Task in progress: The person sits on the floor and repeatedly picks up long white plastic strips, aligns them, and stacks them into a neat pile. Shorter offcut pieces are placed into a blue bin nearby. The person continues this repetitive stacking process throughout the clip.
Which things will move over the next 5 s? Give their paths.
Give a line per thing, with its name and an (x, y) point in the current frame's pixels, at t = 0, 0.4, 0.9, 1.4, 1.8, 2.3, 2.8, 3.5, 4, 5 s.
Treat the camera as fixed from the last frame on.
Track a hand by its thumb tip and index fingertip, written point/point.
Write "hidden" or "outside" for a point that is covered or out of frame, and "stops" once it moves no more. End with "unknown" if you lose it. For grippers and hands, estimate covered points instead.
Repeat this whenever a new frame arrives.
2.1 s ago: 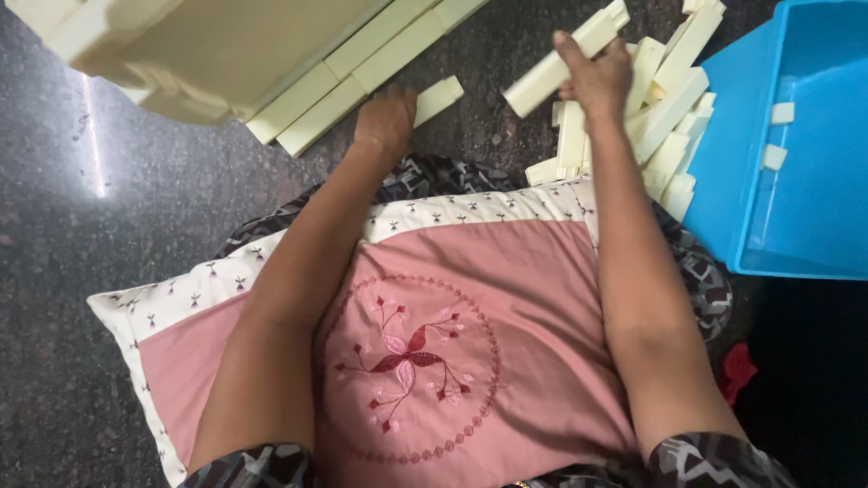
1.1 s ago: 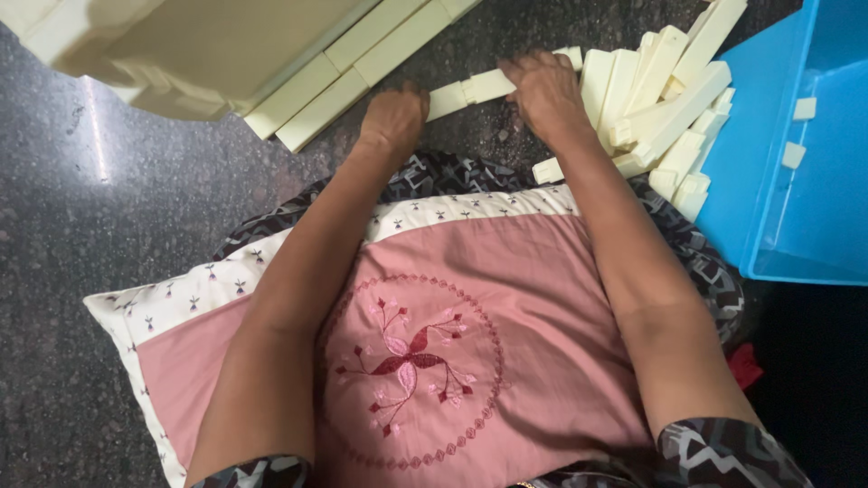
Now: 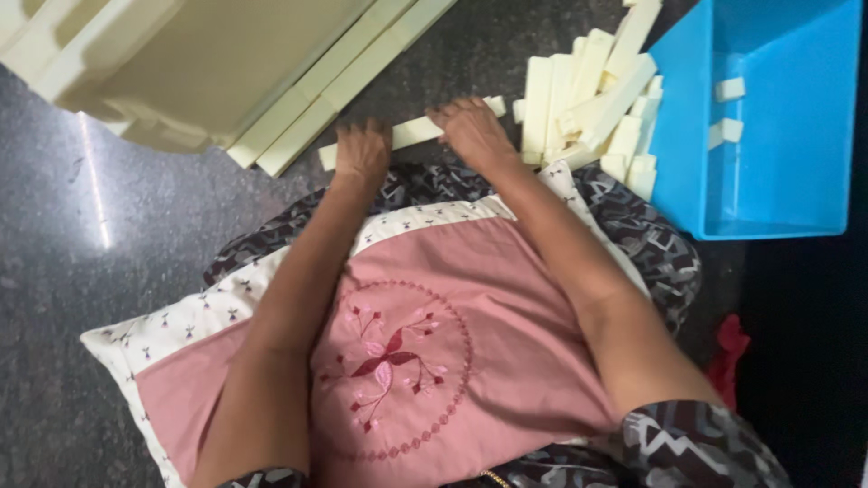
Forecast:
cream plastic strip: (364, 148) (357, 162) (314, 175) (306, 178) (302, 174) (288, 190) (265, 218) (261, 212) (268, 206) (241, 202)
cream plastic strip: (454, 121) (448, 126) (406, 118) (398, 117) (397, 121) (376, 140) (343, 159) (343, 160) (345, 162) (331, 145)
cream plastic strip: (618, 100) (609, 99) (486, 85) (476, 75) (467, 71) (453, 89) (419, 84) (407, 74) (406, 71) (401, 77)
cream plastic strip: hidden hidden hidden hidden (597, 67) (606, 70) (539, 42) (487, 18) (482, 22) (487, 14)
left hand: (382, 143)/(383, 126) (412, 148)/(416, 118) (377, 137)/(376, 121) (372, 137)/(372, 128) (375, 144)/(376, 141) (366, 163)/(356, 151) (386, 132)/(382, 111) (381, 139)/(386, 135) (391, 139)/(383, 116) (354, 145)/(358, 142)
right hand: (442, 141)/(431, 111) (591, 98)/(654, 85) (507, 79)/(487, 65) (497, 71)/(482, 59) (489, 80)/(466, 62) (580, 55)/(600, 37) (550, 67)/(540, 26) (509, 31)/(477, 11) (503, 31)/(473, 14) (492, 37)/(470, 19)

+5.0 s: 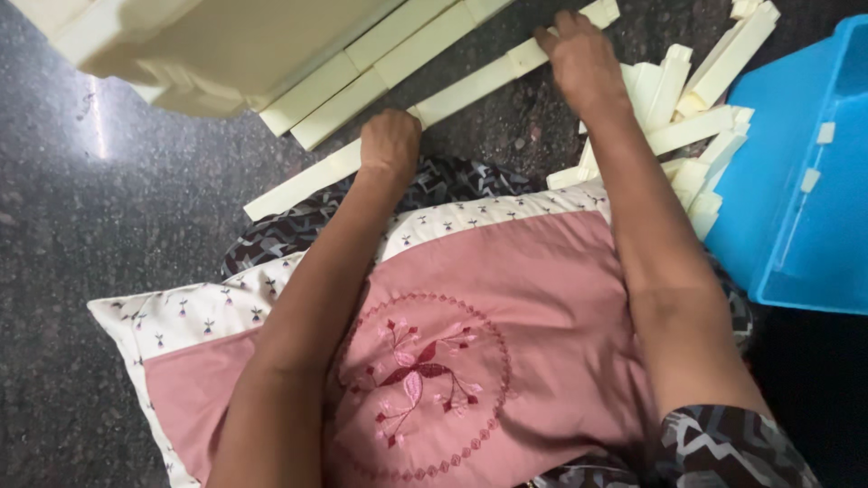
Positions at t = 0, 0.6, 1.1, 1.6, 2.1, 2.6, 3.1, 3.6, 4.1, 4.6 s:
cream plastic strip: (292, 191) (357, 154) (361, 125) (362, 128) (386, 166) stops
cream plastic strip: (380, 141) (438, 106) (446, 77) (437, 80) (464, 106) stops
cream plastic strip: (468, 89) (511, 47) (515, 9) (510, 11) (545, 80) stops
cream plastic strip: (563, 37) (593, 8) outside hidden hidden hidden hidden hidden hidden hidden
cream plastic strip: hidden hidden hidden (631, 129) (631, 129) (631, 129) (619, 136) (475, 127) (477, 151) (480, 153)
cream plastic strip: hidden (604, 130) (604, 130) (604, 130) (604, 130) (604, 130) (596, 138) (507, 134) (581, 73) (585, 80)
left hand: (401, 144)/(405, 141) (391, 117)/(373, 77) (400, 144)/(369, 93) (374, 143)/(356, 90) (366, 142)/(355, 98) (406, 157)/(398, 100) (454, 153)/(447, 113) (494, 115)/(496, 103) (492, 162)/(502, 155) (511, 147)/(506, 150)
right hand: (561, 58)/(542, 37) (492, 110)/(503, 50) (508, 77)/(507, 22) (506, 68)/(481, 18) (599, 100)/(628, 64) (581, 155)/(632, 130) (577, 153)/(631, 116) (499, 139)/(510, 116) (602, 65)/(601, 45) (608, 69)/(608, 49)

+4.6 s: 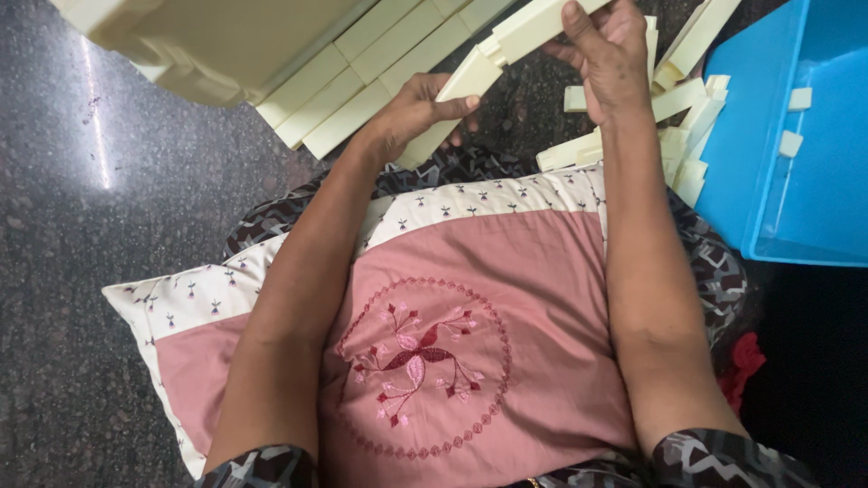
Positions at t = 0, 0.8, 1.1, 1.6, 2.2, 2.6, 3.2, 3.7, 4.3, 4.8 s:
cream plastic strip: (446, 108) (396, 122) (378, 126) (348, 150) (330, 148) (314, 117) (350, 162) (323, 155) (294, 125) (357, 152)
cream plastic strip: (545, 20) (474, 60) (496, 87) (469, 72) (454, 72) (444, 92) (459, 101) (431, 103) (415, 101) (444, 88)
cream plastic strip: (650, 54) (643, 52) (640, 51) (599, 45) (569, 43) (562, 73) (556, 51) (527, 60) (532, 79) (533, 39)
cream plastic strip: (671, 103) (671, 103) (671, 103) (671, 103) (671, 103) (671, 103) (671, 103) (634, 50) (658, 58) (602, 5)
left hand: (478, 102)/(475, 107) (460, 107)/(441, 72) (466, 121)/(471, 55) (448, 112)/(443, 65) (430, 109)/(430, 62) (410, 107)/(415, 85) (460, 124)/(443, 91) (423, 125)/(416, 94) (422, 116)/(414, 86) (461, 118)/(457, 63)
right hand: (569, 9)/outside (582, 23)/(620, 8) (618, 77)/(656, 59) (586, 67)/(610, 23) (568, 74)/(566, 18) (557, 93)/(542, 57) (566, 71)/(558, 25) (623, 76)/(633, 40) (631, 86)/(632, 48) (552, 68)/(567, 12)

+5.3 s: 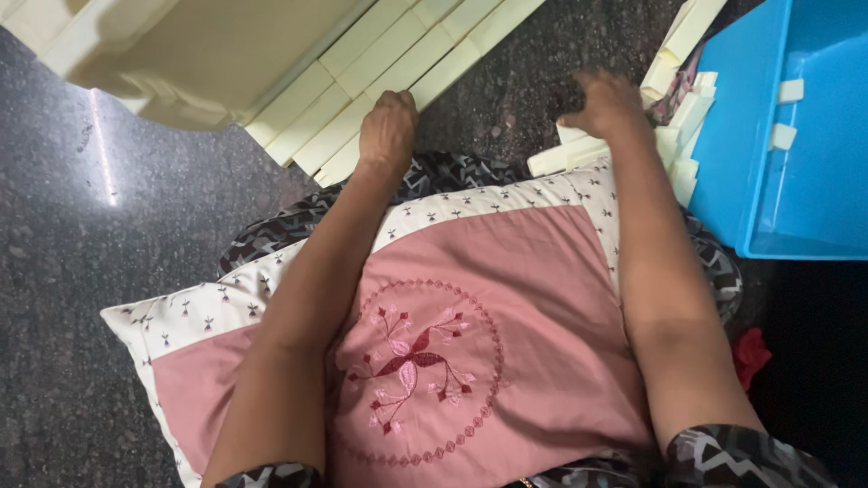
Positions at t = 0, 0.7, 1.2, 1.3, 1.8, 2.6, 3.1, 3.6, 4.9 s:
cream plastic strip: (355, 152) (385, 138) (534, 56) (565, 39) outside outside outside outside (578, 58)
cream plastic strip: (439, 77) (479, 70) outside outside (636, 0) (522, 4) (501, 9) (478, 19) (483, 99)
cream plastic strip: (507, 19) (572, 11) (620, 4) outside (532, 57) (442, 70) (412, 70) (390, 83) (403, 145)
cream plastic strip: hidden hidden hidden outside (434, 116) (365, 136) (324, 130) (307, 140) (326, 182)
left hand: (395, 126)/(398, 107) (459, 108)/(467, 70) (522, 157)/(545, 129) (509, 143)/(522, 111) (401, 146)/(403, 113) (261, 105)/(245, 92) (252, 98)/(210, 83) (264, 115)/(221, 103) (347, 165)/(336, 103)
right hand: (563, 122)/(581, 69) (518, 105)/(519, 41) (622, 7)/outside outside (563, 42)/(564, 44) (540, 14)/outside outside outside (495, 143)/(506, 92)

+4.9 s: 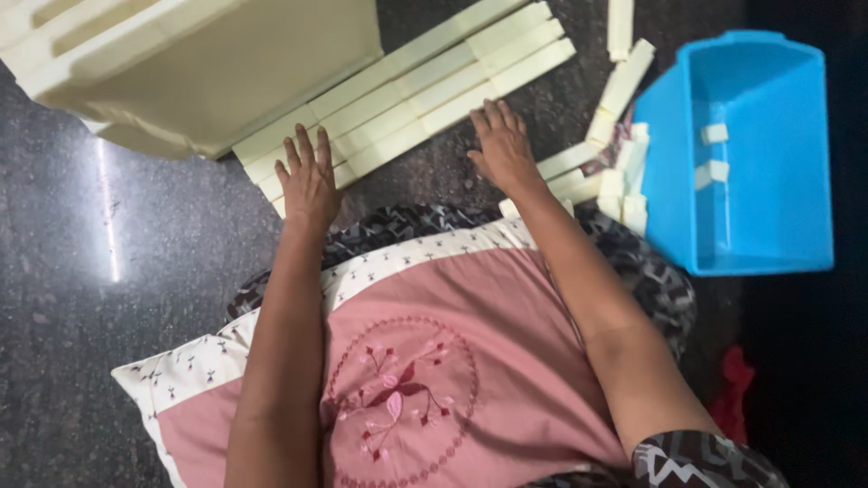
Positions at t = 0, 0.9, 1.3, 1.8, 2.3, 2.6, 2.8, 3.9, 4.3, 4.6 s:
cream plastic strip: (560, 163) (560, 163) (560, 163) (544, 176) (539, 164) (460, 163) (472, 137) (363, 147) (296, 138) (286, 129)
cream plastic strip: hidden hidden hidden (529, 176) (534, 125) (464, 126) (479, 131) (471, 142) (428, 191) (424, 186)
pink embroidered pillow: (396, 374) (396, 374) (396, 374) (396, 374) (429, 387) (465, 371) (441, 351) stops
left hand: (334, 186)/(320, 131) (384, 256)/(374, 237) (381, 246)/(373, 230) (405, 224)/(399, 214) (508, 277)/(515, 260) (539, 276)/(551, 251) (438, 182)/(442, 187) (382, 131)/(391, 131) (322, 123)/(339, 120) (327, 117)/(343, 112)
right hand: (468, 156)/(472, 109) (508, 158)/(507, 140) (488, 161)/(492, 129) (482, 165)/(474, 144) (480, 123)/(478, 106) (447, 102)/(475, 63) (482, 78)/(500, 58) (458, 119)/(451, 109) (411, 179)/(404, 170) (408, 176)/(401, 169)

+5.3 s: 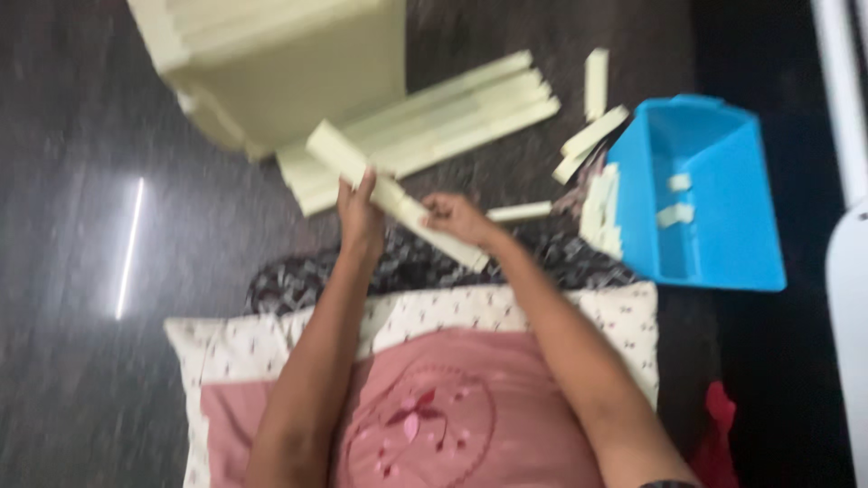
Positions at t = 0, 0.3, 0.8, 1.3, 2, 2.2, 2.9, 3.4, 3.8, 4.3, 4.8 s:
cream plastic strip: (355, 167) (341, 190) (377, 226) (393, 213) (269, 134) (252, 129) (414, 215) (432, 202) (427, 206) (394, 192) (367, 205)
cream plastic strip: (445, 237) (459, 221) (438, 183) (452, 172) (472, 182) (467, 184) (482, 170) (491, 147) (483, 151) (474, 177) (470, 199)
stack of cream plastic trays: (278, 54) (278, 54) (278, 54) (278, 54) (221, 43) (225, 40) (297, 135) stops
left hand: (370, 172)/(364, 163) (355, 189)/(352, 184) (391, 212)/(389, 216) (404, 225)/(391, 198) (310, 123)/(267, 45) (290, 121)/(252, 50) (435, 216)/(405, 187) (447, 211)/(439, 193) (444, 216)/(437, 192) (418, 201)/(402, 177) (412, 212)/(406, 195)
right hand: (419, 221)/(416, 212) (441, 203)/(448, 192) (460, 179)/(473, 167) (466, 185)/(468, 178) (464, 193)/(462, 189) (457, 196)/(455, 192) (469, 171)/(466, 173) (468, 170)/(468, 156) (460, 176)/(463, 160) (490, 188)/(486, 166) (486, 201)/(475, 182)

